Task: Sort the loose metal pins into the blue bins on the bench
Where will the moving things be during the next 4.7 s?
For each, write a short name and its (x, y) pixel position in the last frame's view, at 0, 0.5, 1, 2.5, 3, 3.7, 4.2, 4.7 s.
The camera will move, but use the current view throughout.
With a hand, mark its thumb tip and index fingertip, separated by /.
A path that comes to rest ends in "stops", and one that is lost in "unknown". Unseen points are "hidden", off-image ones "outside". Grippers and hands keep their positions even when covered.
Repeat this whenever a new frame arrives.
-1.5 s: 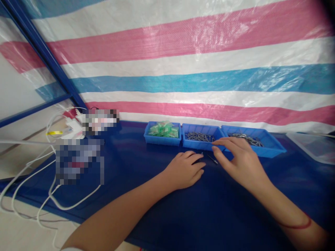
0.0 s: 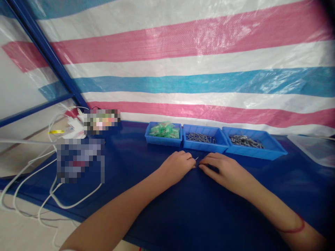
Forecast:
single metal pin: (215, 160) (215, 160) (215, 160) (215, 160) (215, 160) (205, 157) (198, 155) (198, 155)
left hand: (196, 168)/(193, 167) (196, 163)/(198, 160) (196, 154)/(195, 155) (201, 167)/(194, 172) (233, 236)/(230, 204) (203, 173)/(204, 161) (197, 157)/(196, 157) (196, 157)/(195, 146)
right hand: (202, 166)/(200, 167) (200, 165)/(195, 164) (197, 162)/(193, 160) (215, 150)/(222, 161) unknown

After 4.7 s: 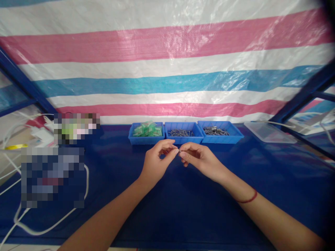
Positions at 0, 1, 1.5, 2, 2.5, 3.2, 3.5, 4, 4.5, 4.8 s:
blue plastic bin: (147, 135) (147, 135) (147, 135) (148, 136) (148, 161) (158, 165) (162, 165) (169, 166) (192, 164) (193, 162)
pile of green plastic packets: (148, 130) (148, 130) (148, 130) (149, 131) (149, 155) (158, 162) (162, 163) (171, 163) (181, 160) (175, 170)
left hand: (176, 151)/(174, 142) (176, 159)/(171, 167) (172, 166)/(167, 170) (152, 142)/(151, 138) (151, 175)/(150, 166) (145, 138)/(144, 135) (150, 139)/(147, 136) (164, 158)/(170, 148) (175, 157)/(178, 146) (177, 158)/(170, 142)
right hand: (180, 154)/(179, 155) (191, 144)/(197, 152) (175, 162)/(183, 169) (175, 165)/(182, 170) (167, 179)/(173, 142) (180, 183)/(174, 148) (183, 184)/(177, 147) (189, 182)/(178, 147) (200, 162)/(190, 139) (194, 169)/(178, 147)

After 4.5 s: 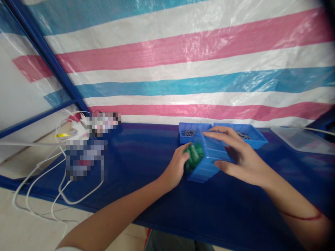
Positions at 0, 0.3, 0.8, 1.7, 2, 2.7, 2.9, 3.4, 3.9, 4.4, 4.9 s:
blue plastic bin: (204, 158) (205, 156) (212, 154) (157, 130) (153, 133) (164, 132) (165, 132) (162, 133) stops
pile of green plastic packets: (194, 155) (187, 163) (191, 165) (203, 179) (203, 178) (203, 176) (203, 177) (200, 173) (204, 172) (201, 172) (204, 168)
left hand: (188, 153)/(192, 144) (190, 153)/(184, 139) (202, 172)/(195, 155) (161, 150)/(162, 139) (152, 142)/(157, 138) (159, 139)/(164, 135) (168, 145)/(171, 133) (195, 191)/(194, 163) (201, 202)/(201, 166) (202, 200)/(197, 170) (191, 190)/(199, 169)
right hand: (212, 158)/(204, 135) (206, 164)/(191, 142) (212, 167)/(199, 149) (226, 187)/(221, 142) (214, 214)/(200, 171) (221, 200)/(208, 162) (219, 200)/(207, 161) (207, 183)/(199, 164) (214, 167)/(216, 148) (207, 188)/(202, 158) (214, 175)/(211, 155)

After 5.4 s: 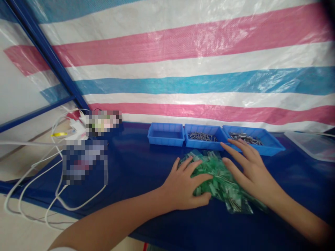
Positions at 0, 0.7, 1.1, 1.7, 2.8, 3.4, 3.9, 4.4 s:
blue plastic bin: (205, 137) (212, 128) (229, 147) (272, 160) (214, 166) (203, 164) (207, 165) (225, 150)
pile of green plastic packets: (217, 179) (219, 184) (243, 199) stops
bunch of metal pins: (203, 137) (209, 127) (226, 149) (243, 165) hidden hidden hidden (219, 189)
left hand: (211, 200)/(213, 178) (207, 202)/(208, 182) (220, 196)/(191, 138) (226, 205)/(203, 146) (224, 203)/(225, 179) (214, 194)/(214, 178) (221, 194)/(219, 183) (222, 194)/(221, 179)
right hand: (225, 162)/(220, 145) (227, 141)/(224, 137) (260, 174)/(251, 163) (277, 169)/(284, 135) (217, 175)/(193, 145) (207, 174)/(182, 149) (213, 174)/(186, 150) (234, 163)/(204, 137)

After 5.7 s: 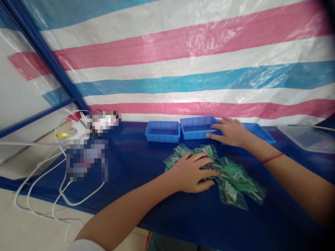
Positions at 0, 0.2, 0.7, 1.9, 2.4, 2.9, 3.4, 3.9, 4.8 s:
blue plastic bin: (254, 134) (254, 134) (254, 134) (254, 134) (249, 136) (250, 138) (202, 147) (186, 145) (192, 145)
bunch of metal pins: (240, 134) (240, 134) (240, 134) (240, 134) (246, 134) (249, 140) (201, 152) (189, 152) (193, 154)
left hand: (215, 184)/(220, 176) (216, 185)/(220, 176) (218, 190)/(219, 173) (213, 184)/(209, 159) (212, 189)/(211, 165) (218, 184)/(204, 143) (212, 178)/(195, 141) (209, 175)/(191, 139) (210, 176)/(193, 143)
right hand: (209, 135)/(211, 130) (210, 135)/(208, 131) (211, 142)/(208, 133) (263, 135)/(274, 133) (272, 135)/(275, 142) (279, 127)/(286, 130) (223, 128)/(231, 129) (205, 127)/(206, 129) (205, 126)/(205, 128)

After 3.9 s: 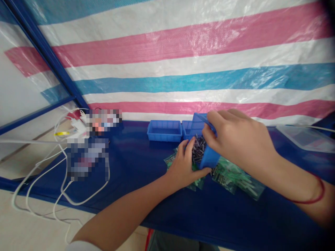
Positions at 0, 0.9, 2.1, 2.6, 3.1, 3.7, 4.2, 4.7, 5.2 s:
blue plastic bin: (206, 141) (208, 141) (238, 129) (265, 123) (258, 127) (249, 131) stops
pile of green plastic packets: (221, 174) (221, 174) (221, 174) (221, 174) (221, 174) (221, 174) (212, 171) (229, 168) (226, 163)
left hand: (213, 173)/(195, 137) (214, 174)/(196, 142) (211, 170)/(206, 149) (186, 143)/(183, 129) (179, 140)/(178, 132) (180, 142)/(178, 132) (208, 174)/(204, 153) (206, 180)/(198, 151) (198, 180)/(198, 155)
right hand: (211, 126)/(211, 127) (211, 124)/(210, 126) (236, 123)/(238, 127) (295, 118)/(300, 120) unknown

